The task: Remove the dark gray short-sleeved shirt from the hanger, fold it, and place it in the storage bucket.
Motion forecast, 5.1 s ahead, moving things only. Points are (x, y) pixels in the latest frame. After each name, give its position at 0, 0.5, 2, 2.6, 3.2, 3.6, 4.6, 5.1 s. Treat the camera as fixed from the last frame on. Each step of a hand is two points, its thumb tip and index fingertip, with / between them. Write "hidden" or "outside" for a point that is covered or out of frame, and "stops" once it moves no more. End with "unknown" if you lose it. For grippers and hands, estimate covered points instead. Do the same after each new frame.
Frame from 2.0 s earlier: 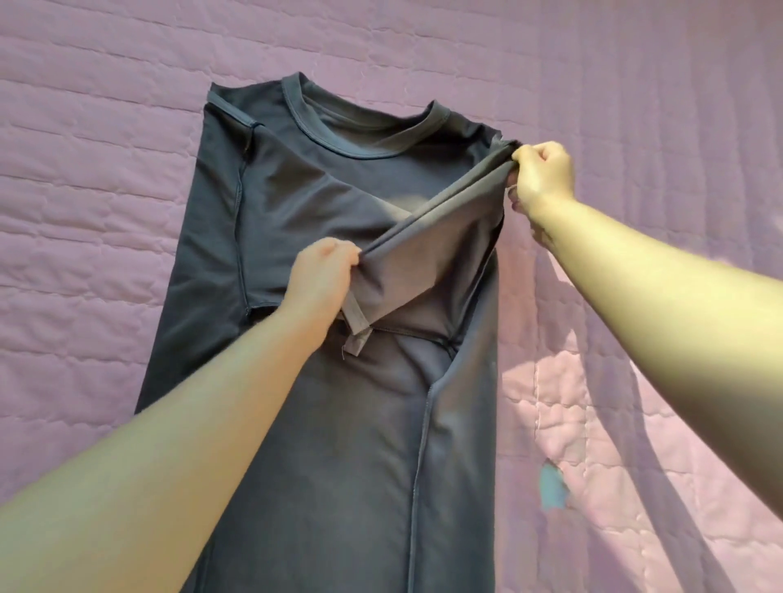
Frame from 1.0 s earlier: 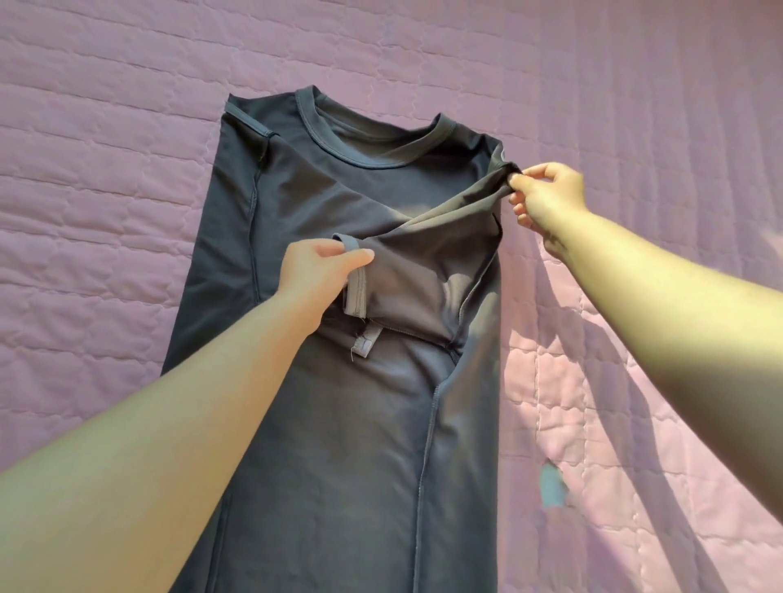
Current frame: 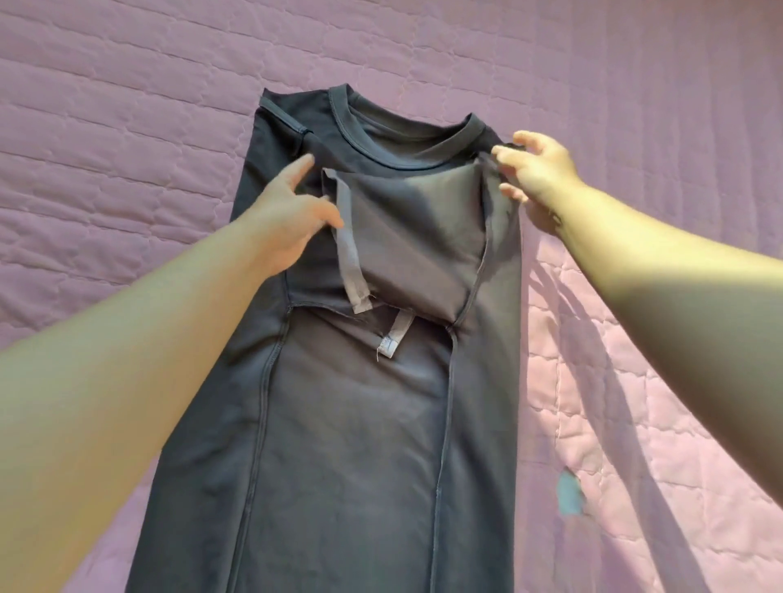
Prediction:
dark gray short-sleeved shirt: (367, 355) (367, 359) (354, 401) (351, 400) (369, 315) (371, 305) (360, 377) (351, 462)
left hand: (336, 224)/(319, 163) (386, 284)/(374, 273) outside outside (250, 350)/(232, 344) (203, 416)/(193, 434) (173, 586)/(168, 587) outside
right hand: (496, 157)/(502, 138) (427, 302)/(447, 262) outside outside (487, 385)/(494, 383) (506, 420)/(502, 440) (477, 571)/(487, 565) outside

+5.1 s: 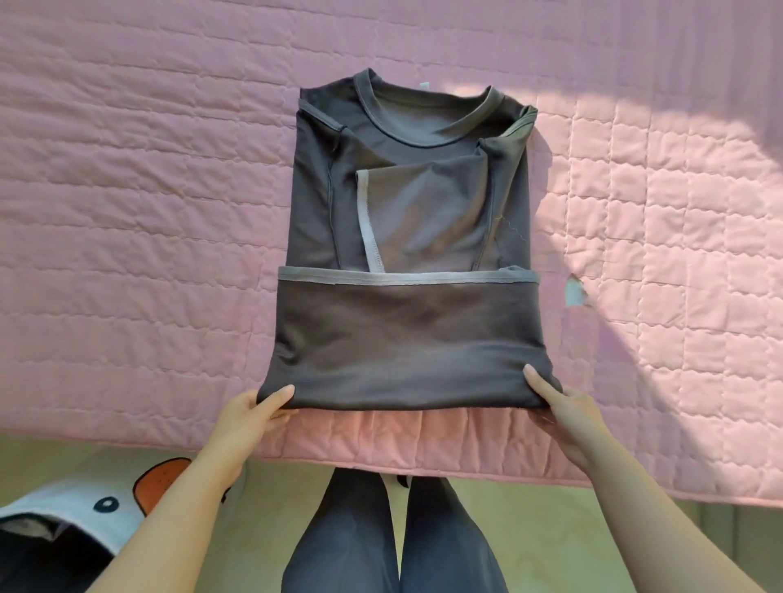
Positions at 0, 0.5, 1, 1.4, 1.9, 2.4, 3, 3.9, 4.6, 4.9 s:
dark gray short-sleeved shirt: (410, 257) (423, 139) (417, 140) (414, 145) (401, 244) (376, 278) (52, 574) outside (75, 565) (82, 562)
left hand: (293, 388)/(293, 391) (259, 130)/(264, 139) (362, 166)/(326, 134) (340, 162)/(298, 167) (313, 273)/(312, 283) (273, 262)/(313, 272) outside/(65, 552) outside (131, 580)/outside (174, 545)/(98, 554)
right hand: (522, 371)/(521, 381) (583, 158)/(583, 161) (488, 166)/(525, 136) (491, 172)/(528, 186) (494, 272)/(497, 288) (497, 253)/(472, 269) (221, 388)/(214, 416) (43, 536)/(67, 541) (135, 466)/(125, 445) (173, 500)/(113, 498)

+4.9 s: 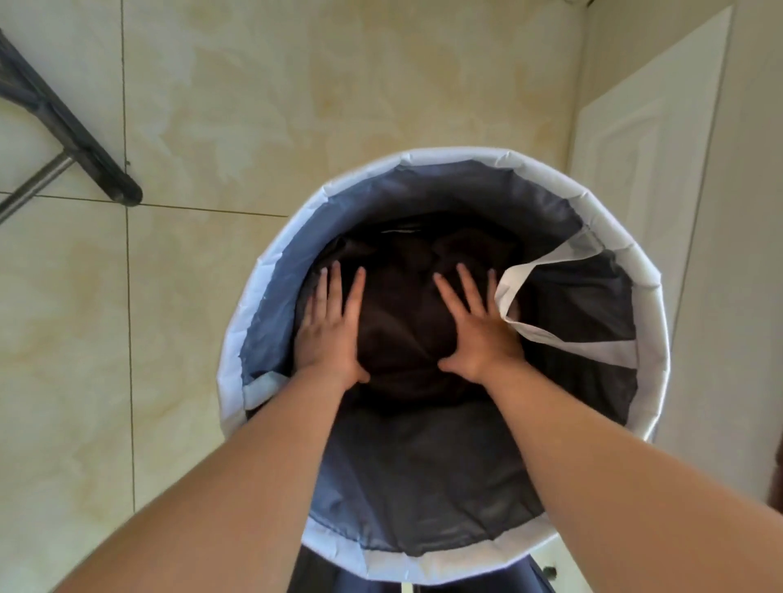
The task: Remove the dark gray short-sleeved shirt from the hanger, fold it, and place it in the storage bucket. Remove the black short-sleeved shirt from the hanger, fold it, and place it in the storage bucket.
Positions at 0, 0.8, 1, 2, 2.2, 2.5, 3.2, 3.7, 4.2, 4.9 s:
dark gray short-sleeved shirt: (406, 312) (398, 344) (398, 344) hidden hidden hidden hidden hidden hidden hidden
left hand: (370, 374)/(360, 266) (362, 392)/(344, 361) (305, 450)/(320, 423) unknown
right hand: (438, 368)/(439, 273) (466, 362)/(469, 326) (501, 423)/(461, 362) unknown

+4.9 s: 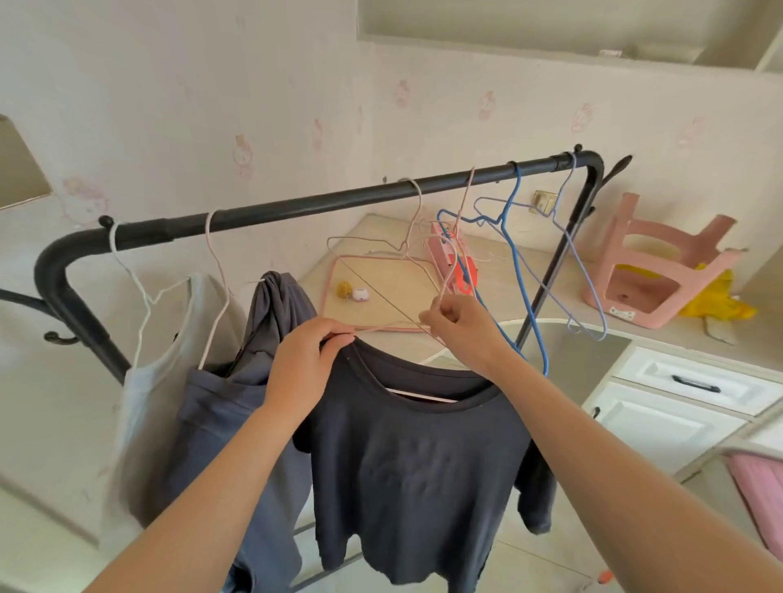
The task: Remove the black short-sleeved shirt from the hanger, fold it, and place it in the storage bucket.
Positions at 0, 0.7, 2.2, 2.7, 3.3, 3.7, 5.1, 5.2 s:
black short-sleeved shirt: (416, 465) (403, 433) (303, 470) (300, 466) (400, 504) outside outside outside
pale pink wire hanger: (428, 348) (452, 349) (350, 307) (356, 302) (349, 292) hidden hidden hidden
left hand: (346, 334)/(352, 331) (297, 329)/(302, 334) (278, 352)/(281, 362) (289, 349)/(294, 358) (469, 405)/(469, 415) (774, 566)/outside outside outside
right hand: (423, 310)/(437, 332) (464, 332)/(481, 349) (366, 274)/(358, 271) (369, 268)/(365, 266) (483, 383)/(471, 373) outside unknown

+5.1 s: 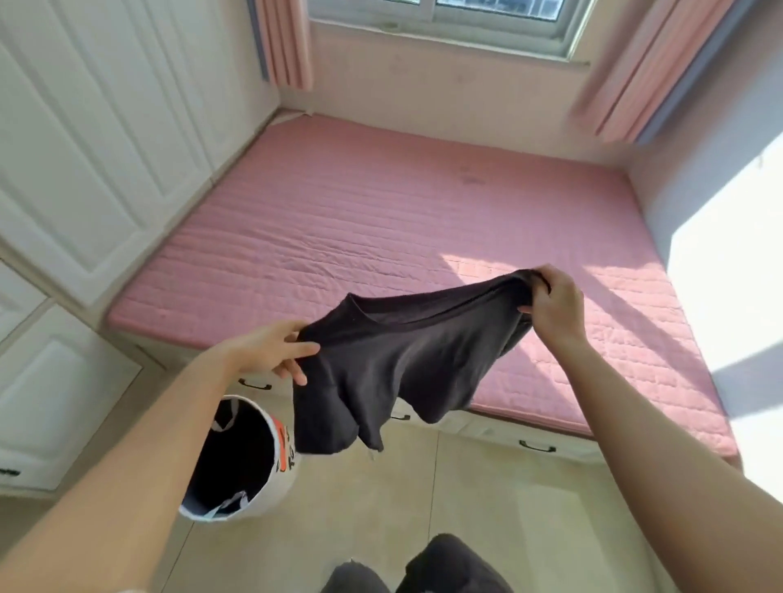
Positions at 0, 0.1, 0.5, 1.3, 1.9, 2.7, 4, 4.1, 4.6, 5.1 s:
black short-sleeved shirt: (404, 357) (423, 340) (454, 292) (438, 304) (435, 303) (433, 295) (438, 291) (438, 294) (437, 307) (435, 312)
left hand: (321, 349)/(324, 342) (331, 318)/(334, 313) (380, 201)/(376, 205) (402, 223)/(403, 224) (405, 205)/(402, 206) (392, 359)/(399, 332) (359, 336)/(364, 328) (362, 344)/(367, 335) (351, 363)/(359, 355) (350, 337)/(357, 337)
right hand: (536, 277)/(521, 280) (550, 272)/(535, 277) (571, 198)/(568, 207) (508, 235)/(503, 240) (494, 221)/(488, 218) (446, 358)/(452, 338) (521, 369)/(513, 358) (518, 375)/(508, 365) (522, 394)/(509, 385) (508, 362)/(497, 357)

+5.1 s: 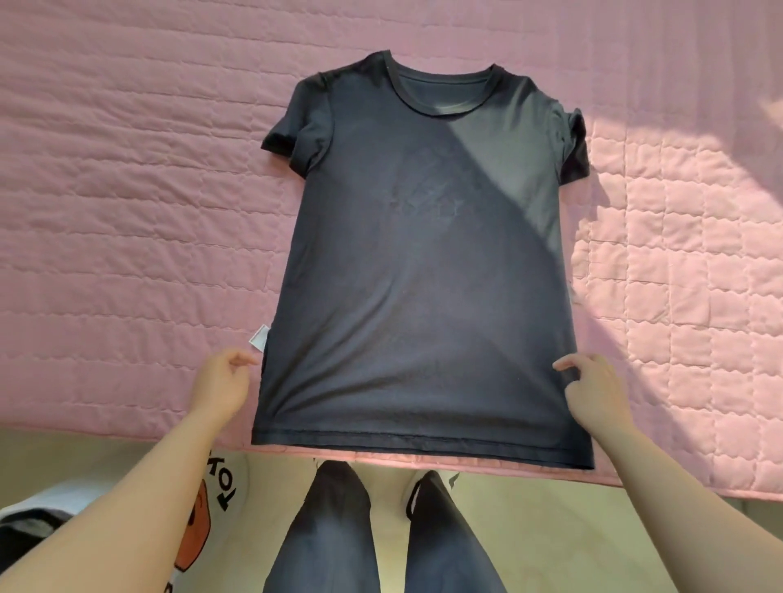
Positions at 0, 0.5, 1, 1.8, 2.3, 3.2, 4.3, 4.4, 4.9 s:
black short-sleeved shirt: (426, 263) (426, 263) (413, 245) (402, 246) (418, 256) (460, 277) (463, 270) (462, 274) (457, 276)
left hand: (235, 369)/(256, 362) (286, 228)/(294, 220) (295, 145)/(291, 142) (286, 220)/(278, 207) (315, 286)/(300, 280) (361, 386)/(368, 372) (369, 210)/(367, 130) (369, 224)/(364, 139) (371, 229)/(363, 141)
right hand: (586, 393)/(559, 371) (411, 243)/(391, 236) (351, 145)/(340, 125) (264, 166)/(274, 145) (253, 185)/(272, 150) (395, 160)/(403, 153) (417, 133)/(421, 124) (417, 139)/(434, 141) (430, 204)/(430, 208)

